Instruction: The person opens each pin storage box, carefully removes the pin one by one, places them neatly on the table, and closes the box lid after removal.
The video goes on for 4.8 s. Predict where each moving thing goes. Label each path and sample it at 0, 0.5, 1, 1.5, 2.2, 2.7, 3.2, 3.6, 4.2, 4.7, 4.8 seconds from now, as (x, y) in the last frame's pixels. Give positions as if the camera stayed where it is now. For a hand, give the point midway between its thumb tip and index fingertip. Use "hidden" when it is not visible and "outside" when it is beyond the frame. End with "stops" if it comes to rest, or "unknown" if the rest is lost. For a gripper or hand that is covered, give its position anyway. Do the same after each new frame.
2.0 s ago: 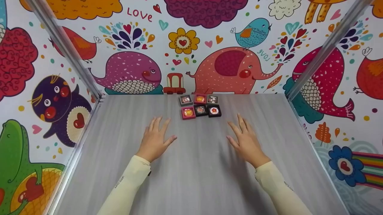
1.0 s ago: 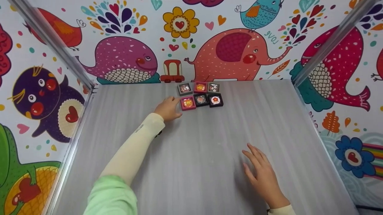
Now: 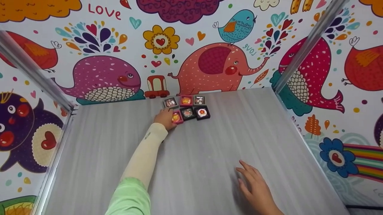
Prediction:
pink pin box: (177, 118) (175, 115) (172, 123) (178, 137) (198, 159) (201, 161) (205, 166) (207, 168) (202, 165) stops
round orange pin: (176, 117) (174, 114) (171, 123) (177, 136) (198, 159) (201, 161) (204, 166) (206, 168) (200, 165) stops
left hand: (175, 121) (174, 117) (173, 124) (178, 137) (198, 158) (205, 162) (211, 167) (211, 169) (210, 165) stops
right hand: (237, 177) (234, 177) (232, 178) (233, 177) (212, 154) (209, 154) (209, 160) (209, 164) (206, 161) (206, 158) (207, 157)

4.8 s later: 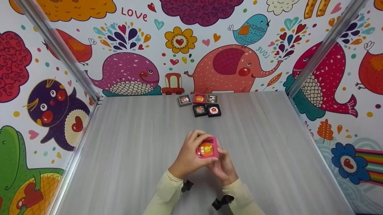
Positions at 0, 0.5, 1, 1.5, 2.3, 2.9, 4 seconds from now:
pink pin box: (208, 149) (207, 145) (207, 145) (205, 145) (201, 147) (190, 146) (182, 143)
round orange pin: (206, 149) (209, 146) (209, 145) (207, 145) (207, 148) (229, 138) (234, 140)
left hand: (216, 151) (208, 146) (202, 145) (199, 144) (199, 145) (184, 146) (175, 144)
right hand: (214, 145) (214, 143) (216, 141) (215, 139) (203, 154) (224, 143) (229, 143)

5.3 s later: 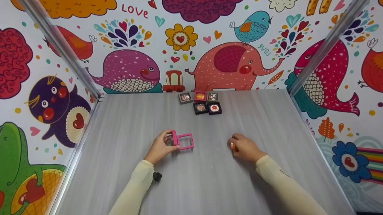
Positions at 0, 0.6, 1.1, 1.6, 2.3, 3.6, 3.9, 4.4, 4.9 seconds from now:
black pin box: (214, 108) (214, 108) (214, 108) (214, 108) (213, 108) (214, 112) (214, 112) (215, 113) (217, 115)
white pin with red flower: (214, 108) (214, 108) (214, 108) (214, 108) (213, 108) (215, 112) (215, 112) (215, 112) (217, 115)
left hand: (177, 142) (178, 142) (178, 144) (169, 158) stops
right hand: (231, 150) (230, 150) (229, 146) (226, 135) (218, 117) (217, 117) (218, 115) (218, 117) (219, 120)

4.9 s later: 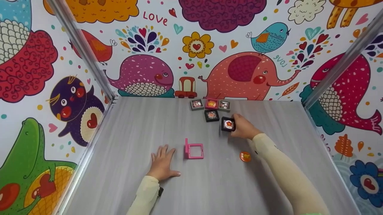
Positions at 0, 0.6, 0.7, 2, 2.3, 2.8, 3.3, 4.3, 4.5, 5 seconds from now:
black pin box: (229, 124) (225, 132) (222, 133) (218, 144) (222, 147) (219, 150) (221, 152) (216, 148) stops
white pin with red flower: (229, 124) (225, 131) (222, 133) (220, 145) (223, 148) (218, 152) (221, 153) (214, 150) (214, 149) (219, 148)
left hand: (177, 164) (174, 152) (179, 143) (213, 148) (217, 150) (228, 155) (229, 156) (224, 151) (221, 147) (210, 143)
right hand: (230, 129) (227, 135) (224, 137) (227, 136) (227, 141) (222, 148) (222, 153) (217, 149) (218, 148) (220, 147)

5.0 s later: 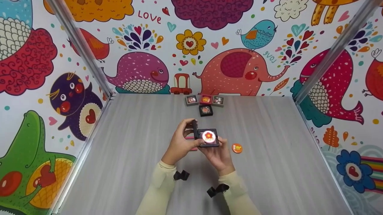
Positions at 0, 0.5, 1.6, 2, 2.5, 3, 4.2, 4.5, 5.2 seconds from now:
black pin box: (206, 137) (203, 137) (192, 167) stops
white pin with red flower: (209, 137) (205, 136) (242, 132) (249, 135) (248, 147) stops
black pin box: (206, 110) (206, 110) (206, 110) (206, 110) (206, 110) (206, 110) (202, 111) (203, 111) (211, 126)
dark green and orange pin: (206, 110) (206, 110) (206, 110) (206, 110) (206, 110) (206, 110) (203, 110) (203, 111) (211, 125)
left hand: (201, 133) (198, 133) (188, 166) (185, 165) (181, 167) (174, 174) stops
right hand: (210, 137) (204, 135) (239, 135) (247, 137) (246, 149) (246, 152) (204, 115) (205, 115) (211, 130)

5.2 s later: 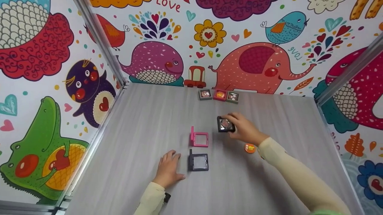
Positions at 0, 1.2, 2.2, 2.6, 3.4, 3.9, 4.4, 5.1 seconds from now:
black pin box: (226, 124) (213, 144) (217, 155) (217, 155) (219, 154) (216, 153) (214, 152) (174, 138)
dark green and orange pin: (225, 124) (213, 145) (215, 155) (215, 156) (220, 154) (218, 152) (217, 151) (243, 136)
left hand: (182, 167) (208, 148) (223, 158) (222, 159) (214, 151) (213, 152) (211, 150) (167, 138)
right hand: (224, 128) (220, 138) (220, 152) (218, 151) (224, 150) (222, 147) (212, 152) (240, 136)

